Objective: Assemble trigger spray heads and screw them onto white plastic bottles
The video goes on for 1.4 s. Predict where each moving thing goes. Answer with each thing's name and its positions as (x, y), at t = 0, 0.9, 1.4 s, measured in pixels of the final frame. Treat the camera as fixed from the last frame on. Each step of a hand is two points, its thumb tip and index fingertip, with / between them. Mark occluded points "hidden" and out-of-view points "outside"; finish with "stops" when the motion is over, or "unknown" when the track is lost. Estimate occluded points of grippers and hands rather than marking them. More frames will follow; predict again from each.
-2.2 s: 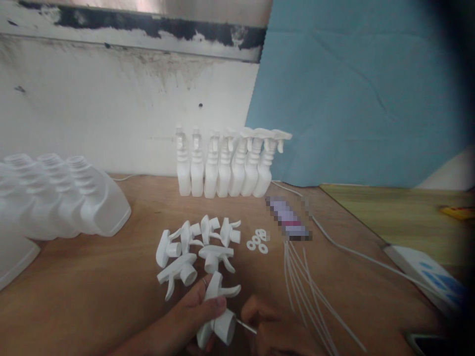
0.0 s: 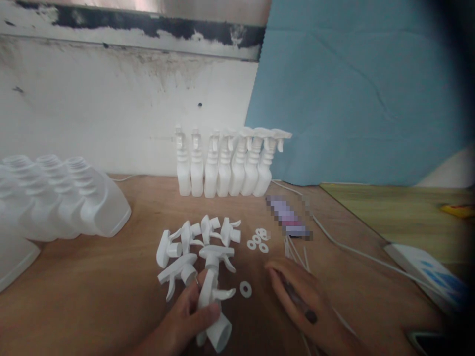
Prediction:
white trigger spray head: (212, 308) (220, 306) (210, 296)
small dark-handled screwdriver: (294, 295) (307, 298) (303, 302)
left hand: (220, 301)/(226, 277) (219, 316)/(227, 274) (184, 192)/(176, 174)

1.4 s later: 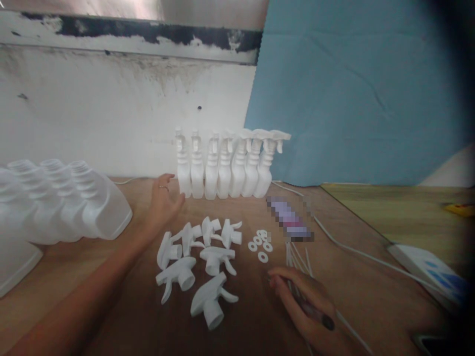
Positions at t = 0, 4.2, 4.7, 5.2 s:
white trigger spray head: (180, 138) (301, 230) (327, 220) (280, 263)
white plastic bottle: (184, 176) hidden (18, 250) (18, 250)
small dark-handled screwdriver: (304, 304) (329, 261) (358, 251) (314, 311)
thin white dip tube: hidden (319, 295) (310, 308) (300, 325)
right hand: (277, 280)/(271, 275) (302, 236)/(301, 249) (323, 228)/(311, 226) (295, 280)/(283, 255)

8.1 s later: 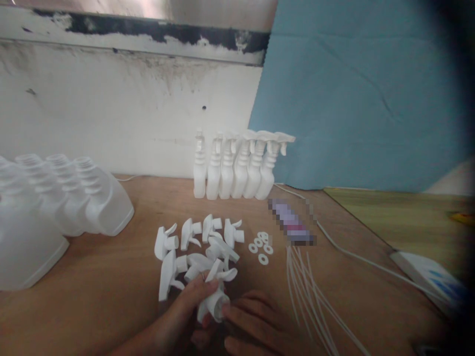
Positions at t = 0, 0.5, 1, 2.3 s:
white trigger spray head: (214, 292) (215, 290) (215, 290) (220, 301)
left hand: (218, 277)/(219, 294) (217, 275)/(220, 291) (215, 276)/(220, 288) (221, 294)/(228, 290)

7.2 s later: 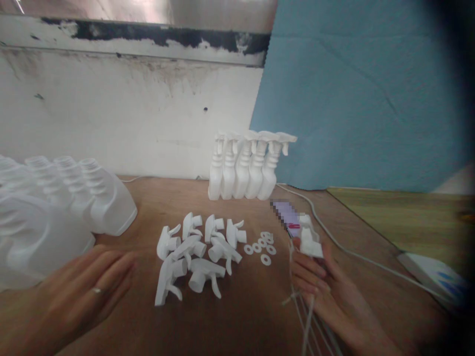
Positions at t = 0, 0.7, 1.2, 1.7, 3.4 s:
white trigger spray head: (309, 238) (262, 260) (260, 264) (258, 262) (235, 324)
thin white dip tube: (309, 321) (297, 336) (297, 341) (292, 343) hidden
left hand: (120, 270)/(133, 260) (257, 338)/(249, 337) (257, 338)/(250, 336) outside/(269, 354) (258, 352)/(240, 327)
right hand: (316, 245)/(307, 249) (280, 264)/(287, 280) (277, 263)/(286, 284) (270, 265)/(283, 289) unknown

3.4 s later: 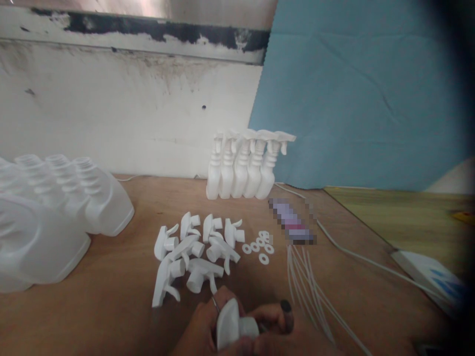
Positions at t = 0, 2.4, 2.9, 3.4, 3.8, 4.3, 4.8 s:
white trigger spray head: (234, 325) (235, 315) (228, 318) (230, 309) (234, 314) (176, 281) (150, 235)
small dark-handled screwdriver: hidden hidden (300, 346) (307, 317) (312, 301) (296, 291) (283, 291)
white ring washer: hidden hidden (237, 321) (253, 296) (241, 252) stops
left hand: (256, 353)/(238, 328) (245, 290)/(233, 306) (235, 280)/(230, 309) (233, 276)/(237, 313) (238, 287)/(237, 304) (178, 287)/(173, 265) (158, 239)/(151, 225)

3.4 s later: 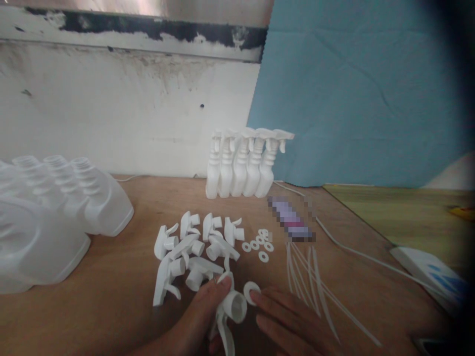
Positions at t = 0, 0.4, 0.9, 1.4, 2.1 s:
white trigger spray head: (229, 306) (234, 311) (175, 280) (150, 235) (157, 241)
small dark-handled screwdriver: (306, 312) (310, 296) (295, 287) (282, 287) (290, 284)
white ring washer: (252, 293) (240, 249) stops
left hand: (232, 273)/(237, 309) (237, 285)/(237, 301) (178, 286)/(173, 264) (157, 239)/(150, 225) (165, 246)/(163, 227)
right hand: (277, 335)/(259, 313) (282, 263)/(280, 240) (270, 270)/(271, 270) (268, 277)/(259, 273) (272, 271)/(267, 269)

